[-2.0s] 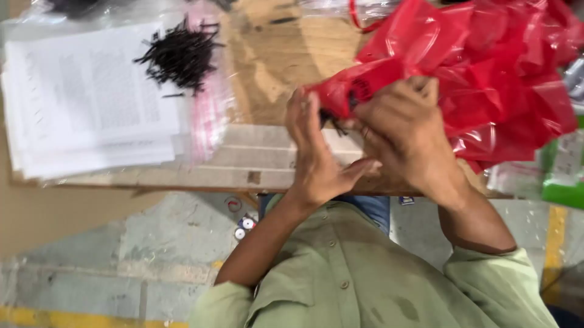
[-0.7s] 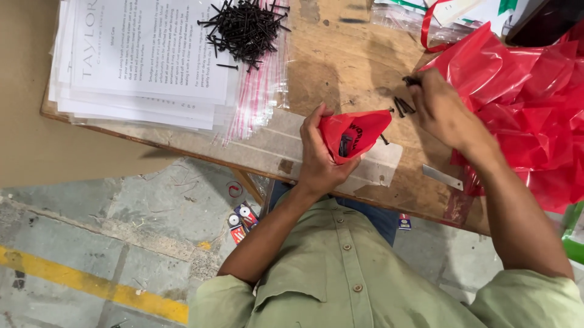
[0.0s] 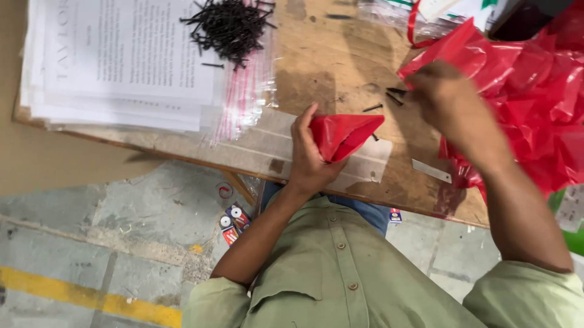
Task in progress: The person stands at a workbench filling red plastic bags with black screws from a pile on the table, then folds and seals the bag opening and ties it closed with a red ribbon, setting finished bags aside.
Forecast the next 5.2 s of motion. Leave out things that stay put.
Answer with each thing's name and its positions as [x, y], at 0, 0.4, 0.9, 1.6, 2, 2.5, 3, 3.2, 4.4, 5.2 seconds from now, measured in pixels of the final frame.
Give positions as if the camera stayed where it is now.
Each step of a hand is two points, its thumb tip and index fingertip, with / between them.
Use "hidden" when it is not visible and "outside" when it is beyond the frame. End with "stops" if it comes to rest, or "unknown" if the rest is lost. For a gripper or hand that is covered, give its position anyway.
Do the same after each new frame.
red plastic bag: [345, 135] [339, 136] [341, 135] [343, 136] [343, 133] [328, 138] [346, 127] [351, 130] [382, 141] [361, 152]
small bunch of black screws: [395, 95] [393, 95] [370, 110] [375, 125] [377, 134] [371, 136] [364, 138] [361, 139] hidden hidden
left hand: [348, 154]/[312, 105] [349, 151]/[309, 107] [348, 151]/[311, 106] [347, 151]/[313, 106] [345, 150]/[313, 107] [348, 150]/[312, 107] [354, 162]/[313, 105] [347, 173]/[321, 97] [352, 138]/[348, 132] [344, 148]/[342, 138]
right hand: [409, 93]/[404, 75] [394, 102]/[401, 98] [388, 114]/[383, 101] [375, 146]/[384, 135] [383, 142]/[388, 131] [365, 139]/[352, 127] [381, 156]/[368, 144] [397, 159]/[377, 142] [391, 159]/[402, 125] [390, 173]/[407, 103]

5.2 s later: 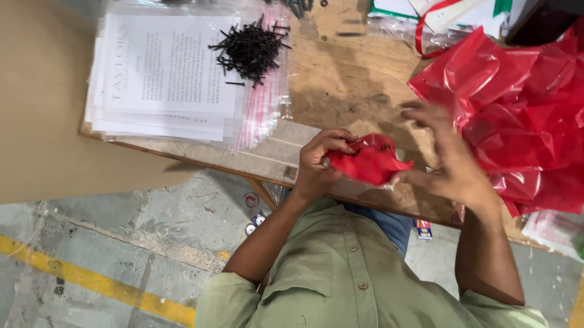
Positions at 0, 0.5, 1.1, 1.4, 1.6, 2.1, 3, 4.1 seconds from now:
red plastic bag: [368, 160] [377, 155] [373, 142] [373, 137] [373, 135] [380, 127] [368, 133] [379, 135]
left hand: [352, 157]/[349, 147] [351, 150]/[354, 143] [358, 152]/[357, 138] [363, 155]/[359, 141] [363, 151]/[360, 137] [367, 139]/[365, 133] [368, 136]/[373, 129] [351, 126]/[356, 124]
right hand: [394, 180]/[406, 111] [384, 161]/[378, 141] [415, 162]/[426, 122] [433, 152]/[416, 134] [412, 144]/[412, 126] [396, 137]/[389, 133] [391, 139]/[385, 129] [414, 137]/[409, 130]

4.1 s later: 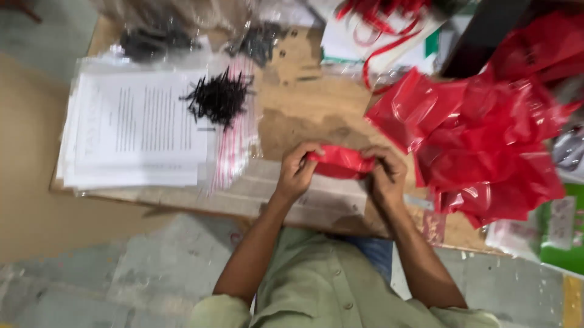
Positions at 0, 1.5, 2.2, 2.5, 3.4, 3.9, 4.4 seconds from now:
left hand: [315, 155]/[319, 153] [321, 154]/[322, 149] [325, 159]/[323, 150] [323, 157]/[323, 152] [334, 168]/[331, 160] [336, 170]/[336, 167] [334, 169]/[331, 167]
right hand: [370, 161]/[365, 155] [366, 156]/[368, 153] [357, 160]/[360, 150] [359, 158]/[362, 156] [353, 162]/[355, 158] [352, 162]/[356, 156] [351, 177]/[359, 158]

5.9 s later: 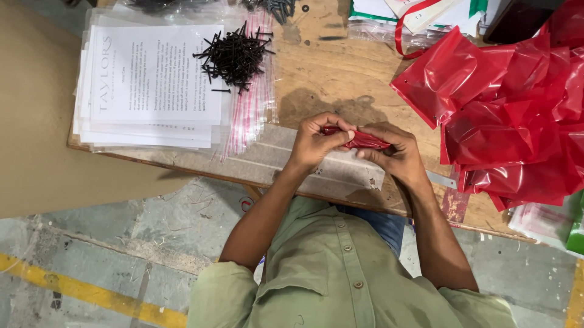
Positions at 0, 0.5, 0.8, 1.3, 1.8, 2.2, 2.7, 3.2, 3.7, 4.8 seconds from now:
red plastic bag: [360, 139] [358, 143] [356, 141] [357, 143] [352, 154] [281, 153] [227, 216] [296, 206] [254, 190] [277, 203]
red ribbon: hidden hidden hidden hidden hidden hidden [230, 185] [250, 185] [242, 203] [267, 185]
left hand: [349, 133]/[349, 129] [352, 148]/[353, 141] [350, 146]/[352, 132] [354, 147]/[358, 133] [348, 157]/[347, 148] [270, 157]/[266, 152] [221, 217]/[215, 211] [283, 204]/[283, 184] [241, 190]/[247, 186] [264, 198]/[270, 199]
right hand: [359, 154]/[360, 130] [366, 145]/[364, 138] [363, 148]/[362, 136] [366, 143]/[364, 135] [359, 154]/[357, 147] [355, 173]/[345, 160] [291, 204]/[283, 192] [300, 210]/[298, 203] [337, 217]/[332, 217] [363, 203]/[359, 195]

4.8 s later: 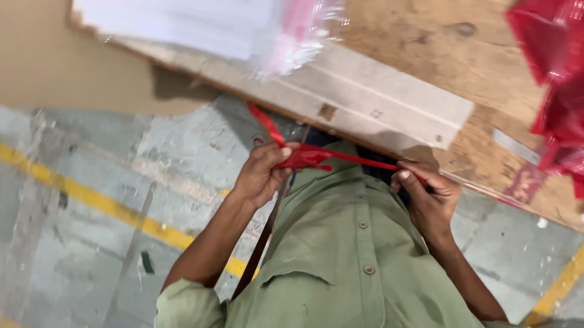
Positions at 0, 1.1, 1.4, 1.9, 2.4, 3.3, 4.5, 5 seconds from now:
red plastic bag: [301, 158] [424, 88] [419, 87] [430, 113] [421, 86] [414, 87] [421, 91] [430, 76]
red ribbon: [324, 152] [380, 98] [373, 96] [399, 119] [408, 147] [386, 115] [440, 129] [477, 130]
left hand: [287, 151]/[293, 152] [404, 83]/[409, 75] [403, 77]/[406, 75] [421, 120]/[427, 109] [414, 108]/[441, 94] [411, 100]/[384, 71] [412, 95]/[416, 98] [429, 101]/[434, 93]
right hand: [402, 175]/[399, 165] [460, 117]/[458, 108] [449, 144]/[443, 124] [435, 88]/[427, 88] [450, 79]/[438, 76] [451, 75]/[445, 73] [453, 70]/[445, 76] [467, 66]/[459, 69]

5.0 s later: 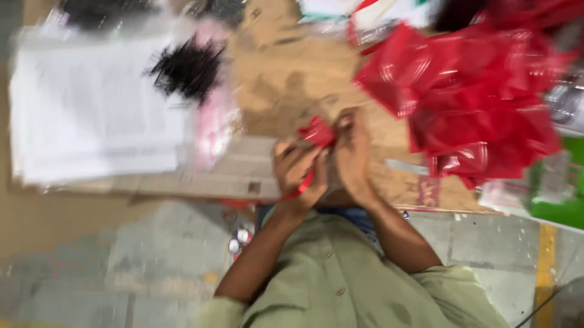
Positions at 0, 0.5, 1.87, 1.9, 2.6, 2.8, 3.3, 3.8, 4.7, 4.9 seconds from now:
red plastic bag: [318, 133] [313, 129] [319, 151] [319, 150] [302, 130] [301, 129] [286, 132] [286, 150] [297, 161] [298, 165]
red ribbon: [303, 185] [311, 169] [314, 147] [315, 146] [301, 137] [300, 136] [294, 135] [290, 151] [280, 156] [288, 149]
left hand: [322, 152]/[320, 146] [316, 173]/[302, 159] [308, 156]/[306, 163] [309, 156]/[303, 166] [293, 133]/[302, 138] [291, 136]/[300, 132] [290, 141]/[290, 135] [288, 148]/[289, 151] [290, 161]/[288, 155] [291, 164]/[287, 156]
right hand: [344, 118]/[339, 121] [335, 113]/[334, 118] [334, 127]/[329, 130] [334, 127]/[329, 131] [306, 152]/[305, 138] [305, 157]/[301, 140] [306, 155]/[297, 139] [301, 158]/[294, 149] [290, 150]/[288, 146] [294, 148]/[290, 144]

